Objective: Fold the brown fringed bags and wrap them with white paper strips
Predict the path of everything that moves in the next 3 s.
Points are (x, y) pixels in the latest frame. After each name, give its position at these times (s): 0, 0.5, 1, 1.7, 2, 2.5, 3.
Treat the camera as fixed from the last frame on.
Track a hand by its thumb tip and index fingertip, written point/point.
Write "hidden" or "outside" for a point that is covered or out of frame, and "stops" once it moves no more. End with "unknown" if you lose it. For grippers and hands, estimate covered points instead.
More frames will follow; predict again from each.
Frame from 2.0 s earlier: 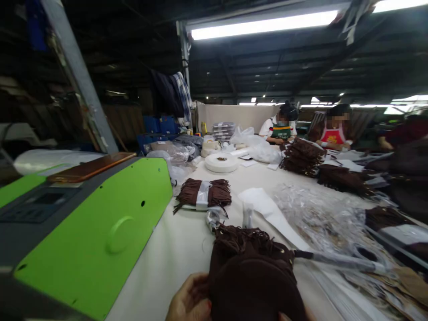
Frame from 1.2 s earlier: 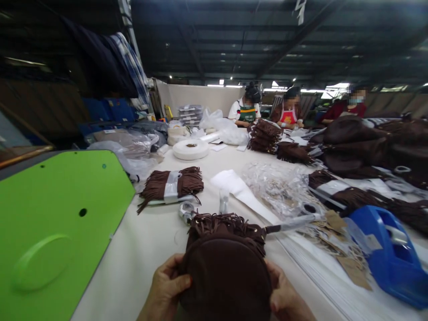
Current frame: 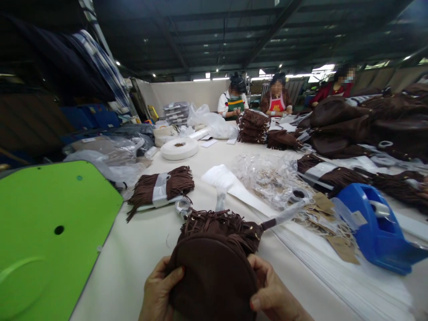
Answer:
brown fringed bag with wrapped strap: (215, 266) (225, 266) (223, 260) (219, 254) stops
left hand: (186, 267)/(178, 261) (186, 294)/(182, 270) (192, 273)/(182, 270) (184, 268)/(185, 263) (184, 268)/(182, 269) (182, 266)/(176, 271) (181, 270)/(180, 268)
right hand: (253, 312)/(249, 278) (260, 271)/(269, 268) (256, 266)/(269, 265) (256, 267)/(256, 257) (254, 267)/(255, 261) (253, 263)/(263, 269) (251, 261)/(262, 266)

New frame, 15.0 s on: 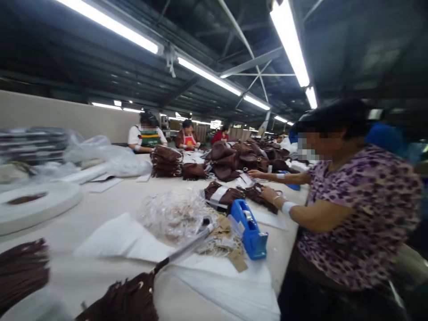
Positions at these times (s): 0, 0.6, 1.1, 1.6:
brown fringed bag with wrapped strap: (120, 308) outside outside outside

